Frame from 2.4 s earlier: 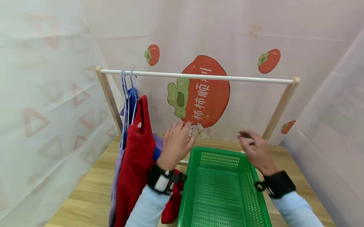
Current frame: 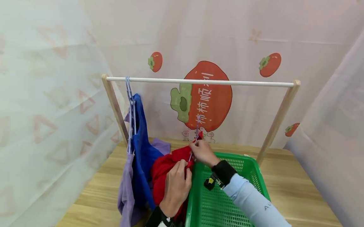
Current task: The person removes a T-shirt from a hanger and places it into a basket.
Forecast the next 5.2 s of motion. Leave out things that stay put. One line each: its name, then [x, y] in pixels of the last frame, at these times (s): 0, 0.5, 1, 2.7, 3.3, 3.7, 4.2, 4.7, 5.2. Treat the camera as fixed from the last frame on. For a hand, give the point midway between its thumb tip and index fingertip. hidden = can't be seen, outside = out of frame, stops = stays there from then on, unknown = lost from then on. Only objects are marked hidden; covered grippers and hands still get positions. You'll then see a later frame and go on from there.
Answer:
red T-shirt: [168, 169] [168, 171] [177, 168] [179, 178] [171, 189] [186, 144] [215, 195] [206, 194] [206, 194]
light blue wire hanger: [195, 143] [193, 140] [212, 152] [231, 119] stops
left hand: [186, 169] [188, 182] [178, 168] [172, 169] [165, 161] [182, 126] [213, 168] [154, 136] [136, 136]
right hand: [188, 147] [188, 134] [200, 134] unknown

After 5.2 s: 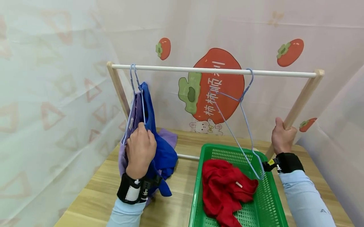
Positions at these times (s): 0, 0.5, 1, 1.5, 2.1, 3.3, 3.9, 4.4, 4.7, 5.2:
blue T-shirt: [158, 148] [168, 132] [189, 153] [189, 158] [188, 159] [172, 170] [180, 166] [172, 171] [164, 157] [164, 157]
light blue wire hanger: [142, 104] [159, 94] [185, 127] [188, 134] [197, 134] [211, 154] [236, 152] [219, 117] [216, 111] [213, 111]
left hand: [144, 128] [159, 126] [177, 152] [180, 155] [187, 163] [179, 157] [175, 152] [182, 155] [184, 163] [184, 160]

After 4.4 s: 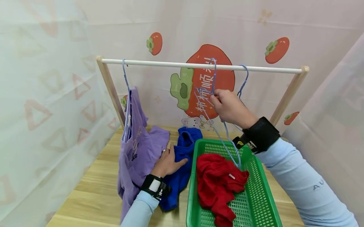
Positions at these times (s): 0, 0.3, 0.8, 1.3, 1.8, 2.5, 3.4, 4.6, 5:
blue T-shirt: [182, 167] [178, 152] [178, 152] [168, 163] [178, 148] [236, 175] [240, 191] stops
purple T-shirt: [138, 151] [138, 151] [138, 151] [138, 151] [138, 151] [138, 151] [138, 151] [144, 148] [147, 147]
light blue wire hanger: [216, 112] [212, 106] stops
left hand: [177, 152] [180, 160] [179, 157] [163, 149] [179, 132] [235, 147] [189, 145] [127, 128] [127, 143]
right hand: [208, 100] [208, 101] [162, 168] [169, 152] [181, 134] [237, 153] [275, 134] [266, 118] [266, 118]

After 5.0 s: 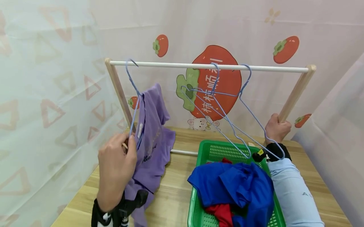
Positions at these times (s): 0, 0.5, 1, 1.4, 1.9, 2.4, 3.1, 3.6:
purple T-shirt: [150, 145] [156, 147] [151, 157] [153, 160] [156, 160] [157, 156] [161, 157] [165, 157]
light blue wire hanger: [138, 105] [167, 132] [181, 132] [187, 131] [187, 138] [185, 135] [210, 158] [196, 104]
left hand: [130, 140] [158, 160] [171, 158] [180, 158] [181, 170] [169, 167] [175, 152] [168, 150]
right hand: [273, 119] [268, 123] [293, 163] [195, 158] [184, 141] [181, 133] [202, 157] [188, 102]

